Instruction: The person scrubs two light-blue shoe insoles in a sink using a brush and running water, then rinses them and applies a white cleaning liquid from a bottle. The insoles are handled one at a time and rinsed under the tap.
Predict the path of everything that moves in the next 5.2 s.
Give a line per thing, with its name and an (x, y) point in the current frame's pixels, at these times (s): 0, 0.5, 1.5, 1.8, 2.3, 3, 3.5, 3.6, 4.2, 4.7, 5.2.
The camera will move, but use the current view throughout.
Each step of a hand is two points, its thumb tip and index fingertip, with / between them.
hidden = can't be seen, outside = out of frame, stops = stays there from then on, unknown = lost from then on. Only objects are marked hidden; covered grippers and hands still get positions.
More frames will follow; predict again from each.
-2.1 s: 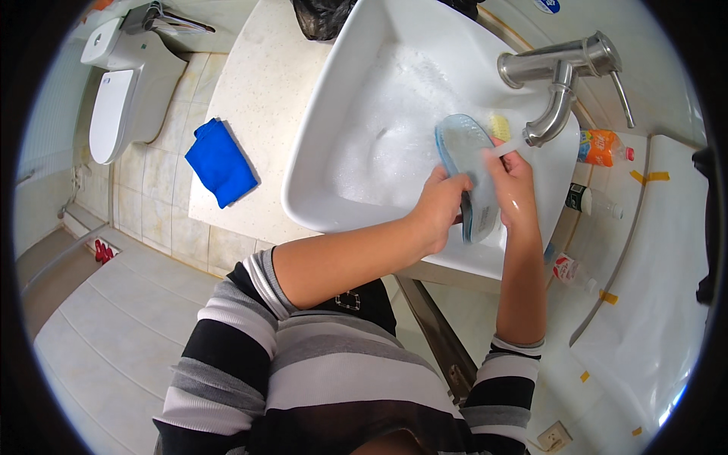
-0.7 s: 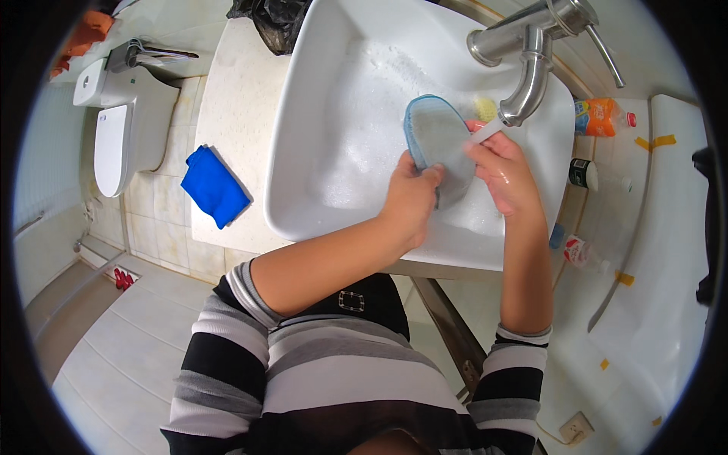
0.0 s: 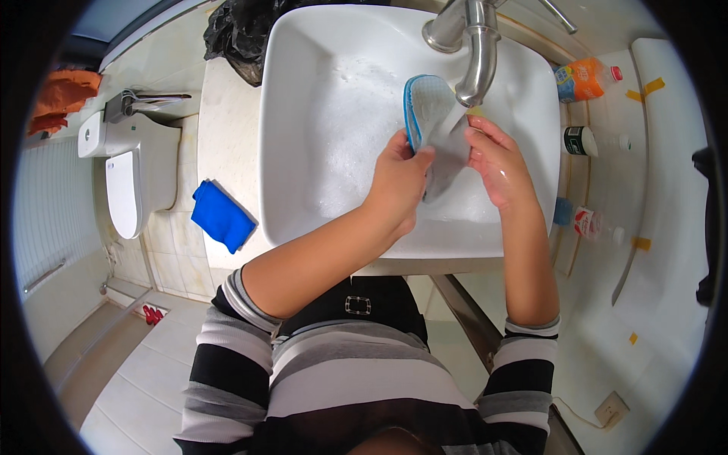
light-blue shoe insole: (439, 136) (451, 171) (466, 159) (436, 163) (377, 154) (352, 143) (419, 169) (431, 172) (463, 175) (391, 190) (405, 200)
light-blue shoe insole: (417, 134) (426, 167) (440, 152) (407, 153) (346, 135) (320, 127) (387, 152) (400, 156) (431, 165) (355, 184) (365, 193)
left hand: (433, 148)/(432, 132) (435, 161)/(431, 156) (442, 153)/(438, 135) (419, 158)/(409, 142) (365, 142)/(352, 113) (339, 135)/(332, 108) (407, 158)/(397, 132) (418, 161)/(408, 138) (444, 166)/(436, 158) (366, 179)/(365, 168) (374, 184)/(380, 176)
right hand: (468, 129)/(461, 120) (466, 155)/(462, 137) (473, 134)/(470, 124) (445, 148)/(448, 131) (409, 124)/(393, 122) (420, 153)/(406, 154) (442, 144)/(430, 139) (452, 143)/(439, 136) (482, 151)/(471, 135) (404, 159)/(387, 147) (426, 148)/(404, 148)

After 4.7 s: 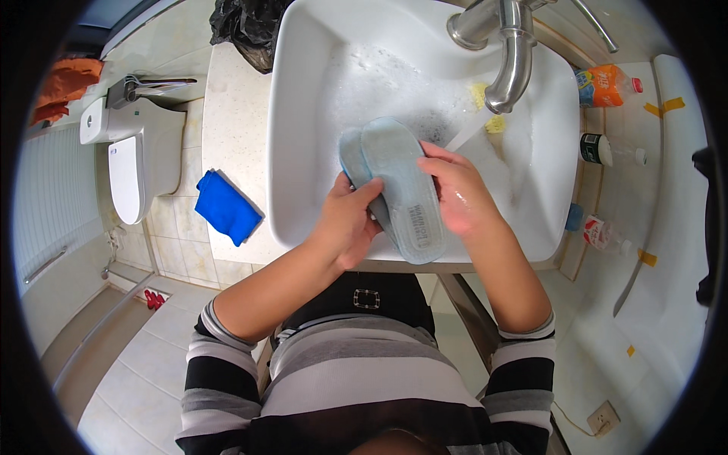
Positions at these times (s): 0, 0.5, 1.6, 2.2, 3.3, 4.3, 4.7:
light-blue shoe insole: (406, 190) (420, 202) (439, 173) (461, 177) (458, 179) (331, 142) (342, 151)
light-blue shoe insole: (369, 182) (376, 189) (401, 167) (421, 165) (414, 163) (317, 133) (339, 144)
left hand: (381, 178)/(379, 164) (390, 184)/(395, 174) (419, 170)/(422, 162) (440, 170)/(437, 159) (440, 177)/(441, 163) (301, 146)/(293, 126) (313, 149)/(309, 131)
right hand: (422, 158)/(404, 145) (445, 149)/(421, 146) (454, 131)/(435, 117) (482, 138)/(467, 127) (478, 138)/(461, 125) (482, 154)/(479, 146) (500, 165)/(509, 149)

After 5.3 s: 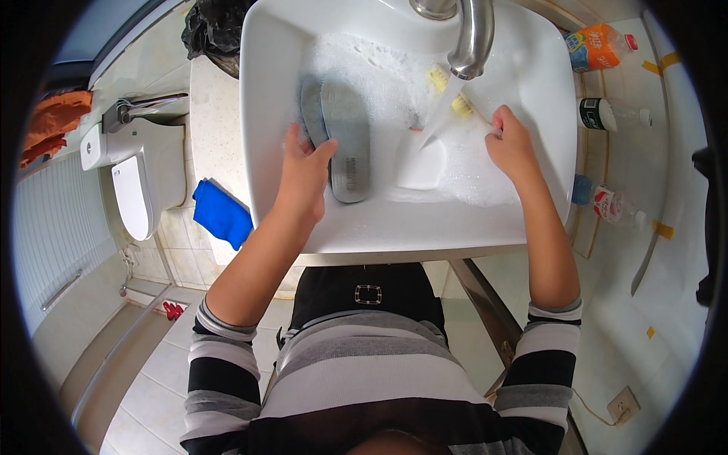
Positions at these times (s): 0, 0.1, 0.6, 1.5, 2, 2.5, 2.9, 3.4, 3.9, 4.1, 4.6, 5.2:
light-blue shoe insole: (347, 142) (350, 140) (350, 140) (348, 125) (386, 132) (428, 150) (470, 150) (470, 150) (470, 150) (470, 150) (470, 150) hidden
light-blue shoe insole: (316, 127) (318, 132) (318, 132) (318, 132) (318, 132) (318, 132) (378, 133) (396, 144) (399, 147) (407, 145) (448, 170) (436, 170)
wooden scrub brush with yellow bristles: (478, 118) (475, 122) (426, 127) (442, 139) (452, 131) (476, 123) (494, 128) (499, 134) stops
left hand: (331, 140)/(309, 126) (332, 143)/(306, 125) (427, 158)/(422, 139) (365, 172)/(356, 143) (391, 163)/(384, 128) (416, 158)/(420, 145) (392, 159)/(395, 141) (404, 187)/(415, 160) (386, 166)/(387, 134) (388, 178)/(387, 151) (438, 202)/(446, 174) (408, 126)/(413, 109)
right hand: (491, 135)/(495, 127) (481, 137)/(485, 129) (420, 123)/(410, 127) (449, 136)/(442, 122) (452, 139)/(454, 128) (464, 131)/(467, 121) (483, 141)/(492, 126) (495, 141)/(505, 117) (493, 140)/(499, 120) (495, 137)/(498, 120) stops

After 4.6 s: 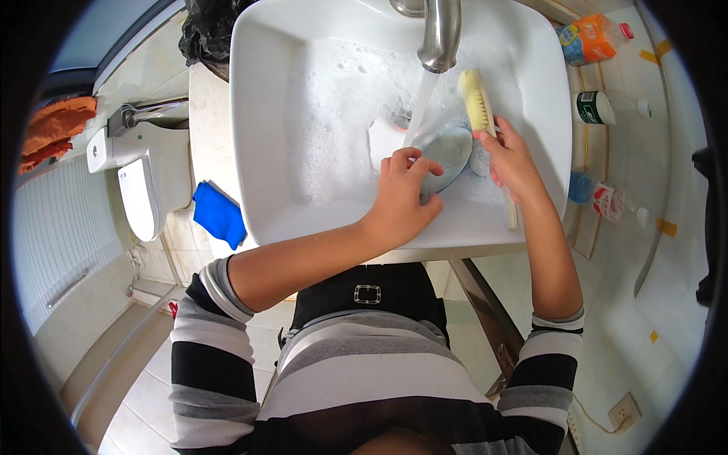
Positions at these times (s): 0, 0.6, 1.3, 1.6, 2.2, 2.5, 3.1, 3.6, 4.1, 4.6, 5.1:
wooden scrub brush with yellow bristles: (491, 139) (491, 135) (488, 132) (487, 131) (487, 131) (487, 131) (487, 130) (487, 129) (488, 130) (483, 151) (474, 175)
left hand: (429, 201)/(436, 172) (400, 125)/(404, 109) (400, 110)/(399, 112) (399, 111)/(401, 110) (398, 113)/(400, 111) (398, 113)/(401, 111) (396, 110)/(401, 109) (399, 111)/(401, 109) (395, 129)/(395, 122) (417, 208)/(429, 192) (412, 208)/(422, 191)

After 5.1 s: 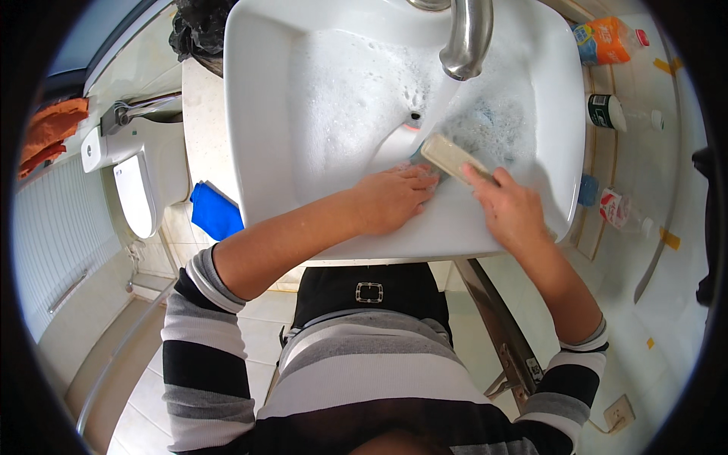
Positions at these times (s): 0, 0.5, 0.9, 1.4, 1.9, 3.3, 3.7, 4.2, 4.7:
light-blue shoe insole: (435, 165) (435, 162) (436, 161) (436, 162) (435, 162) (434, 161) (426, 162) (415, 163) (420, 162)
wooden scrub brush with yellow bristles: (482, 177) (514, 154) (515, 154) (473, 182) (518, 158) (516, 155) (502, 165) (482, 185) (523, 166)
left hand: (418, 210)/(428, 192) (416, 209)/(426, 194) (414, 209)/(424, 195) (413, 209)/(422, 195) (414, 207)/(425, 194) (413, 207)/(424, 193) (400, 201)/(417, 192) (385, 202)/(403, 190) (384, 200)/(403, 189)
right hand: (489, 184)/(475, 160) (506, 175)/(495, 147) (508, 173)/(501, 145) (490, 186)/(478, 163) (508, 180)/(499, 151) (504, 182)/(493, 154) (503, 190)/(488, 163) (499, 196)/(481, 171) (520, 182)/(512, 155)

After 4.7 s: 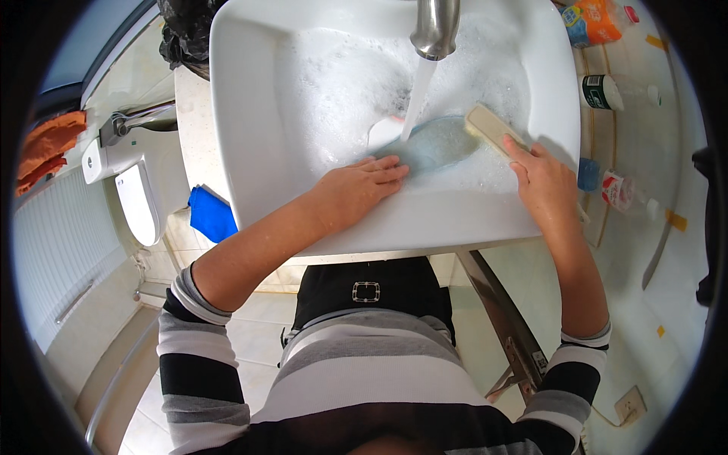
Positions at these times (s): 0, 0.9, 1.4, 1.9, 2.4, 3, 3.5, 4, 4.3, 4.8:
wooden scrub brush with yellow bristles: (519, 151) (492, 169) (483, 173) (513, 153) (469, 169) (481, 152) (497, 147) (462, 167) (511, 153) (519, 152)
left hand: (378, 193)/(397, 182) (378, 194)/(397, 183) (378, 195)/(397, 184) (382, 193)/(401, 182) (382, 192)/(401, 183) (348, 203)/(374, 190) (353, 204)/(375, 189) (352, 204)/(374, 190) (350, 204)/(374, 190) (365, 191)/(372, 178)
right hand: (516, 168)/(506, 141) (499, 192)/(482, 170) (495, 190)/(474, 167) (503, 174)/(486, 151) (476, 187)/(455, 168) (485, 169)/(465, 148) (501, 164)/(482, 144) (468, 186)/(445, 165) (513, 168)/(497, 141) (520, 165)/(515, 129)

